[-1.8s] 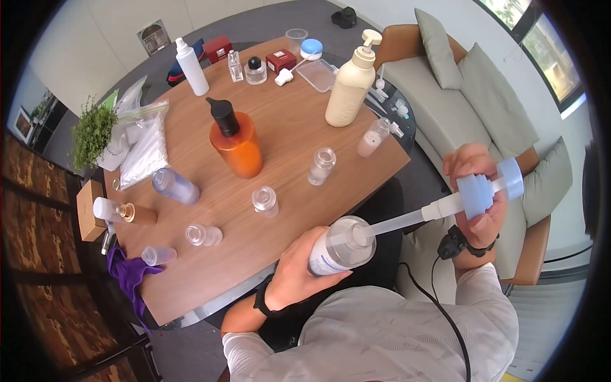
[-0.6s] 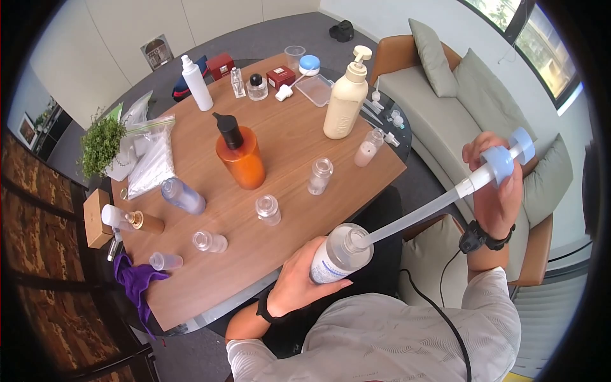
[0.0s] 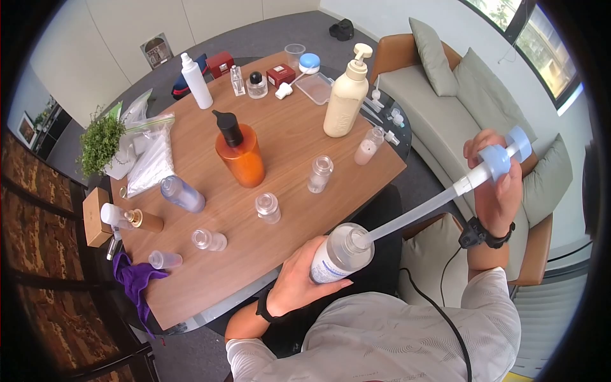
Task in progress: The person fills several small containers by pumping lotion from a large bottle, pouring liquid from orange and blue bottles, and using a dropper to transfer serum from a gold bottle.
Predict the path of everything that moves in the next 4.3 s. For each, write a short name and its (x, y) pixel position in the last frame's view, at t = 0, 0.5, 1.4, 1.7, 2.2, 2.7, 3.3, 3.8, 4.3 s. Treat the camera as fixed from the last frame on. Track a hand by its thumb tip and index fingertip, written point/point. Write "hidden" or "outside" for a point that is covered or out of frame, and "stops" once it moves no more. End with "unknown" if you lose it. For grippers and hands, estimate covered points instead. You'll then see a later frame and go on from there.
large clear bottle with white and blue label: (339, 255) (343, 257) (345, 258) (344, 256) (344, 251) (318, 237) (304, 222) (308, 215) (303, 214)
blue pump head with tube: (491, 166) (485, 181) (486, 163) (486, 158) (476, 143) (454, 137) (447, 142) (437, 144) (437, 146)
left hand: (348, 284)/(331, 237) (348, 284)/(336, 239) (348, 284)/(337, 240) (347, 282)/(336, 239) (350, 277)/(337, 232) (334, 265)/(303, 221) (324, 250)/(282, 207) (328, 243)/(287, 200) (325, 243)/(280, 199)
right hand: (507, 184)/(475, 143) (494, 208)/(471, 152) (503, 180)/(468, 139) (501, 174)/(467, 138) (491, 152)/(461, 129) (471, 136)/(444, 126) (458, 139)/(438, 133) (447, 139)/(430, 138) (446, 142)/(430, 139)

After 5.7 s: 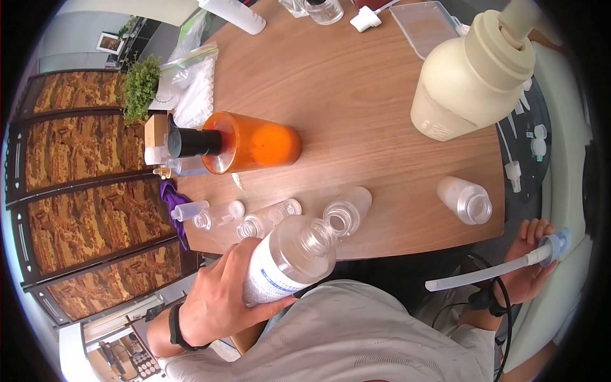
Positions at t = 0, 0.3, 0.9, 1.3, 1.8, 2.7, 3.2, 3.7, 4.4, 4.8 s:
left hand: (288, 302)/(258, 240) (288, 304)/(257, 241) (283, 305)/(250, 241) (281, 308)/(247, 242) (281, 307)/(248, 240) (282, 308)/(248, 241) (281, 307)/(246, 240) (281, 308)/(247, 241) (280, 309)/(243, 241) (279, 309)/(242, 241)

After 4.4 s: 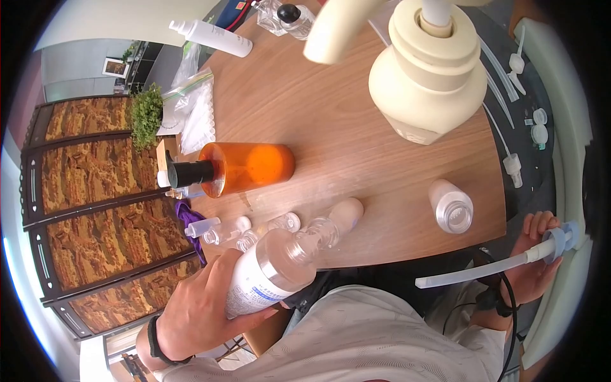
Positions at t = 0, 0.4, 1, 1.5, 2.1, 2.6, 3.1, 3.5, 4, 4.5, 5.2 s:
large clear bottle with white and blue label: (269, 272) (269, 272) (268, 273) (268, 273) (267, 274) (268, 274) (269, 274) (273, 276) (289, 309) (278, 327) (275, 341)
blue pump head with tube: (550, 246) (550, 246) (551, 246) (550, 246) (549, 245) (549, 245) (549, 246) (550, 247) (547, 306) outside (280, 367)

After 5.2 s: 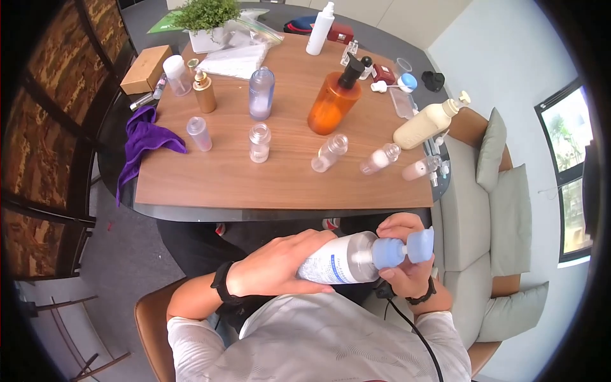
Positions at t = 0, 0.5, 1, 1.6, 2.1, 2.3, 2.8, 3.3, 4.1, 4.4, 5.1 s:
large clear bottle with white and blue label: (337, 261) (358, 248) (346, 244) (336, 235) (337, 245) (339, 246) (347, 230) (363, 217) (439, 100) (399, 105) (387, 105)
blue pump head with tube: (391, 252) (404, 239) (385, 233) (365, 216) (375, 238) (377, 241) (390, 215) (408, 197) (497, 85) (429, 75) (417, 80)
left hand: (327, 292)/(338, 241) (342, 279)/(352, 225) (327, 273)/(337, 222) (320, 269)/(331, 210) (323, 276)/(334, 223) (326, 280)/(337, 227) (338, 262)/(345, 208) (354, 240)/(356, 193) (320, 216)/(315, 220) (297, 199)/(277, 211) (294, 200)/(274, 212)
right hand: (371, 273)/(380, 233) (391, 272)/(403, 219) (382, 267)/(390, 213) (367, 255)/(373, 192) (370, 268)/(378, 214) (374, 273)/(380, 223) (381, 241)/(386, 202) (389, 230)/(400, 190) (456, 103)/(474, 71) (403, 98)/(417, 73) (392, 105)/(408, 78)

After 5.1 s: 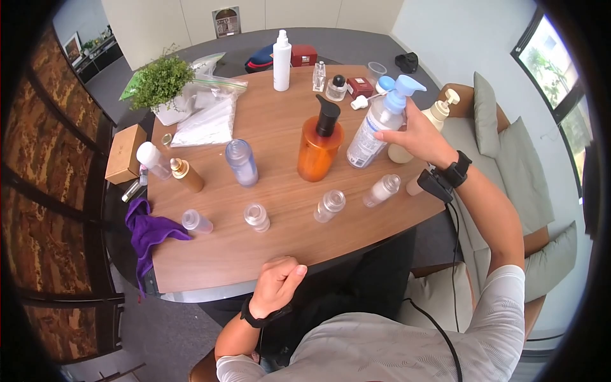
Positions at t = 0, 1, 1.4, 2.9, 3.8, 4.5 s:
orange bottle: (319, 150) (317, 150) (347, 87) (335, 298) (336, 295) (341, 292)
black pump head with tube: (327, 117) (326, 116) (425, 45) (366, 276) (369, 275) (385, 270)
left hand: (306, 265)/(291, 279) (307, 267)/(304, 267) (303, 271)/(302, 273) (346, 318)/(334, 270) (346, 317)/(333, 270) (352, 315)/(342, 266)
right hand: (378, 134)/(387, 94) (319, 155)/(320, 121) (383, 114)/(385, 40) (359, 308)/(343, 260) (365, 300)/(355, 267) (374, 298)/(365, 266)

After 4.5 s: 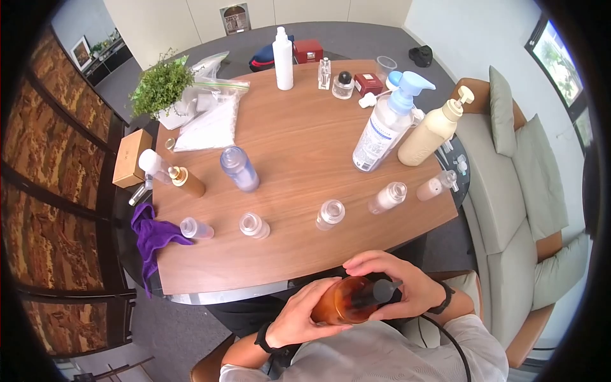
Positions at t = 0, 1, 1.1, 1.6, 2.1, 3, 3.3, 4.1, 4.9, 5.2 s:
orange bottle: (340, 302) (337, 293) (337, 293) (337, 290) (326, 287) (325, 293) (324, 296) (305, 283) (297, 257) (298, 252)
black pump head with tube: (378, 292) (373, 279) (373, 276) (375, 276) (447, 243) (472, 243) (480, 248) (477, 222) (431, 224) (430, 221)
left hand: (347, 329)/(339, 279) (348, 319)/(334, 269) (347, 318)/(334, 269) (347, 315)/(332, 266) (329, 311)/(315, 262) (326, 319)/(314, 271) (325, 320)/(313, 273) (312, 309)/(289, 259) (303, 288)/(277, 229) (304, 285)/(274, 223)
right hand: (366, 318)/(359, 285) (363, 306)/(358, 270) (360, 302)/(357, 266) (356, 297)/(358, 266) (429, 272)/(432, 233) (462, 274)/(455, 231) (473, 278)/(465, 235) (486, 232)/(465, 211) (436, 234)/(422, 227) (433, 229)/(421, 223)

